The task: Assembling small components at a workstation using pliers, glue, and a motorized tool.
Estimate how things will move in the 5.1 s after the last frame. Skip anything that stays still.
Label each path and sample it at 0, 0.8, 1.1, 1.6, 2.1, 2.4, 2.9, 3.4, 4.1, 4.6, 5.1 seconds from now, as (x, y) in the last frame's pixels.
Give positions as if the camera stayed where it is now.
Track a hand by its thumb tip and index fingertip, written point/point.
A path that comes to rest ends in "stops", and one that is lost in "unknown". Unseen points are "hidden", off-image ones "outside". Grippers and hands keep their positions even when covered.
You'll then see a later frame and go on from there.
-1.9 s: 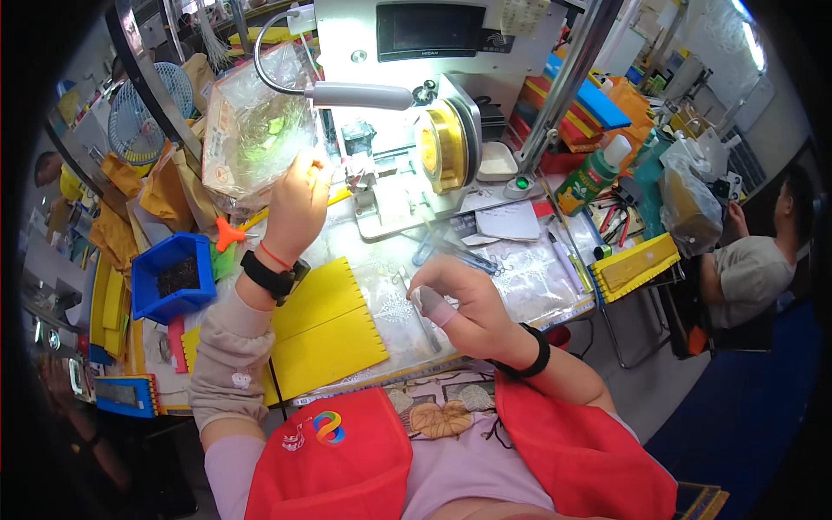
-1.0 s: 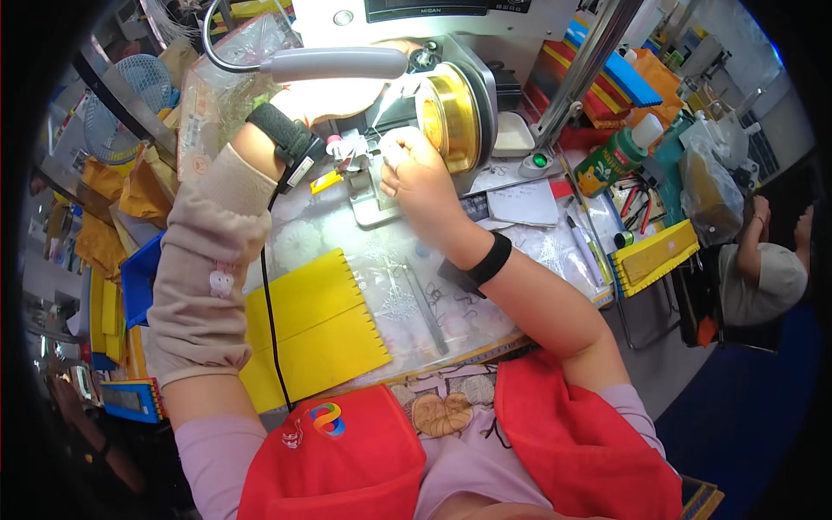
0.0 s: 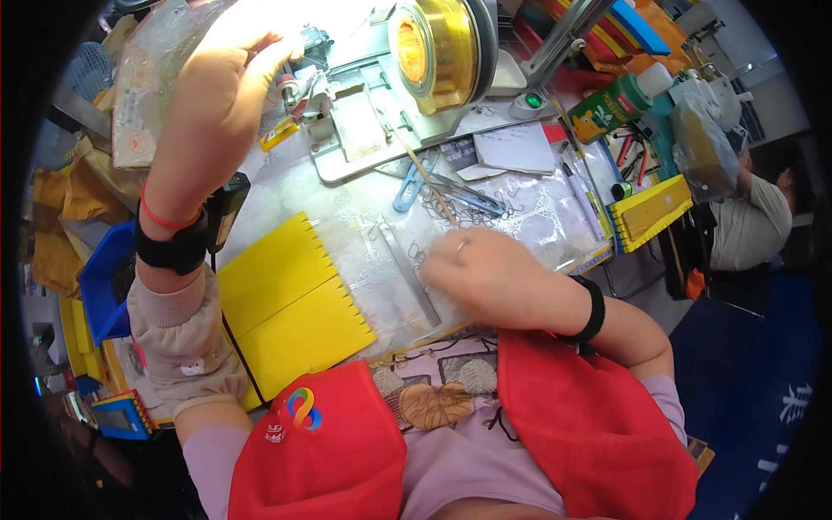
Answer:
blue-handled thread snips: (465, 198) (465, 198) (465, 198) (465, 198) (465, 198) (465, 198) (465, 198) (465, 198) (461, 217) (556, 225) (596, 226)
thin wooden stick: (413, 159) (449, 214) (421, 242) (472, 261) (413, 185) (406, 188) (395, 193) (385, 198) stops
left hand: (272, 61)/(276, 46) (266, 57)/(283, 42) (289, 50)/(305, 18) (270, 53)/(283, 41) (275, 41)/(296, 30) (284, 55)/(302, 33) (279, 69)/(298, 48) (306, 104)/(316, 102) (297, 119)/(304, 113) (266, 63)/(279, 30) (293, 92)/(296, 77)
right hand: (451, 277)/(434, 268) (442, 218)/(440, 202) (417, 251)/(413, 231) (438, 250)/(423, 229) (405, 188)/(396, 167) (325, 221)/(299, 195) (308, 178)/(266, 125) (427, 396)/(387, 377) (454, 232)/(446, 214) (530, 225)/(547, 210) (547, 208)/(539, 196)

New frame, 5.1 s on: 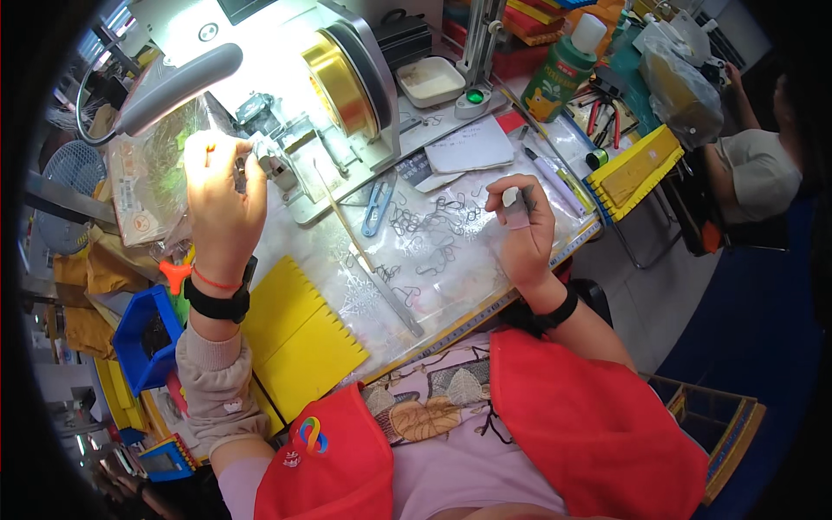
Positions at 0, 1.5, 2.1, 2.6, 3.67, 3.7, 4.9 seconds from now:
blue-handled thread snips: (523, 205) (541, 182) (556, 201) hidden (302, 242) (301, 235) (304, 167)
small green thread spool: (597, 159) (521, 185) (517, 191) stops
left hand: (247, 160)/(246, 146) (213, 158)/(216, 154) (224, 155)/(231, 153) (227, 156)/(230, 156) (247, 151)/(247, 119) (249, 149)/(253, 116) (252, 151)/(248, 136)
right hand: (506, 199)/(494, 189) (534, 191)/(534, 169) (560, 197)/(552, 179) unknown

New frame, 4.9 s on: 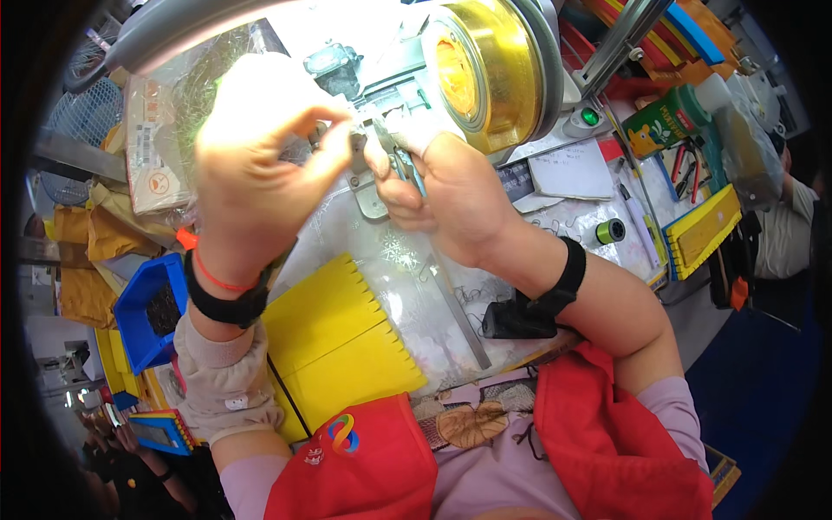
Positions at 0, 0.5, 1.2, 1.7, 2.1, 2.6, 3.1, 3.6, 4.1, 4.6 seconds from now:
blue-handled thread snips: (400, 157) (436, 100) (465, 82) (510, 116) hidden hidden hidden (529, 221) stops
white plastic glue bottle: hidden hidden hidden hidden hidden hidden (729, 96) (590, 167) (577, 173) (779, 144)
left hand: (331, 121)/(331, 100) (195, 82)/(184, 39) (359, 121)/(356, 70) (388, 150)/(378, 135) (386, 159)/(384, 133) (450, 211)/(435, 208) (447, 200)/(435, 199) (401, 194)/(418, 179) (392, 190)/(414, 175) (383, 192)/(404, 178)
right hand: (397, 135)/(374, 172) (385, 115)/(385, 114) (393, 85)/(391, 100) (433, 133)/(425, 134) (415, 160)/(400, 131) (680, 154)/(704, 113) (714, 97)/(713, 87) (587, 253)/(529, 111) (559, 268)/(506, 135) (798, 143)/(775, 119)

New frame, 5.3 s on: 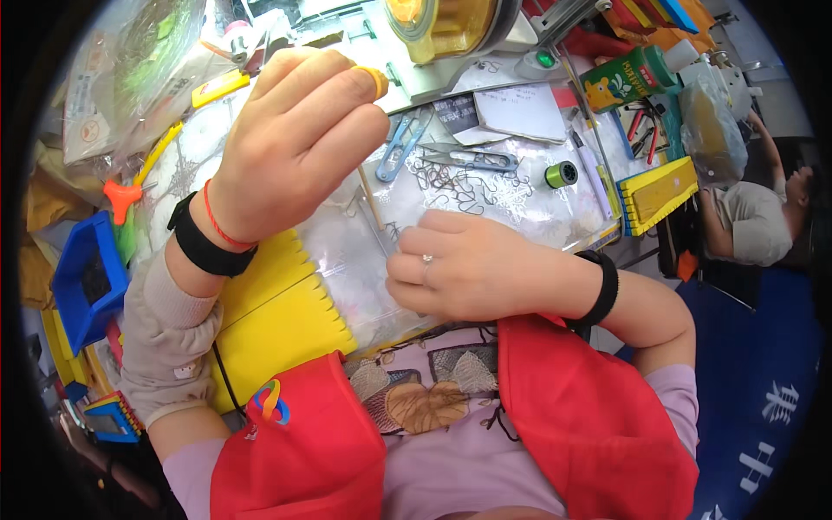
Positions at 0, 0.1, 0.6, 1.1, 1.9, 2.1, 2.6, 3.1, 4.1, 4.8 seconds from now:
long metal tweezers: (394, 247) (400, 279) (490, 239) (501, 162) (472, 204) stops
left hand: (359, 139)/(356, 124) (355, 143)/(352, 129) (349, 108)/(348, 96) (344, 108)/(346, 98) (367, 3)/(352, 1) (378, 8)/(367, 4) (529, 12)/(517, 22) (428, 51)/(443, 48) (449, 143)/(466, 152) (593, 270)/(575, 261)
right hand: (436, 281)/(407, 273) (425, 294)/(400, 288) (436, 247)/(414, 226) (412, 154)/(401, 97) outside (412, 8)/outside (570, 23)/(594, 12) (604, 50)/(593, 5) unknown

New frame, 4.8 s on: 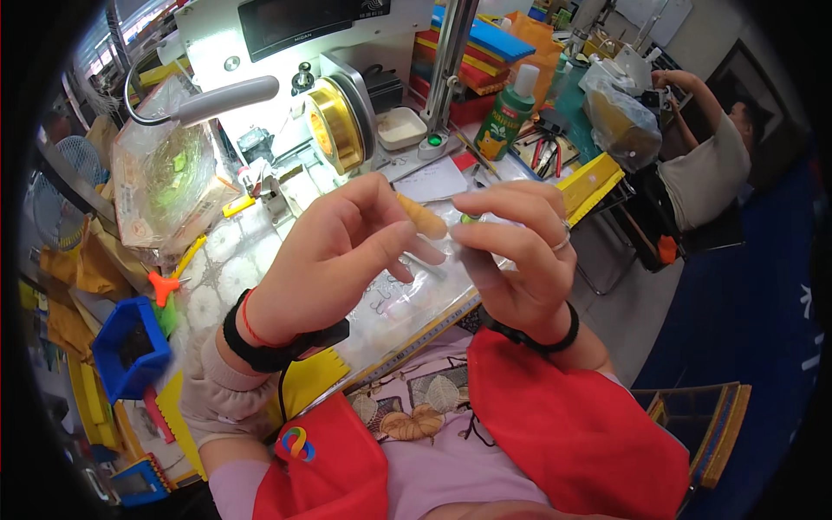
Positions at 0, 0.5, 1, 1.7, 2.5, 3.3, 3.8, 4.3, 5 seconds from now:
left hand: (409, 224)/(406, 227) (428, 255)/(429, 249) (559, 310)/(573, 296) (539, 270)/(584, 236) (414, 250)/(435, 219) (276, 178)/(271, 142) (310, 85)/(306, 79) (294, 85)/(301, 88) (313, 81)/(301, 90)
right hand: (455, 242)/(464, 228) (448, 248)/(456, 241) (555, 318)/(568, 302) (618, 206)/(618, 205) (605, 200)/(607, 197) (467, 228)/(461, 172) (314, 73)/(325, 54) (291, 90)/(301, 67) (292, 83)/(297, 68)

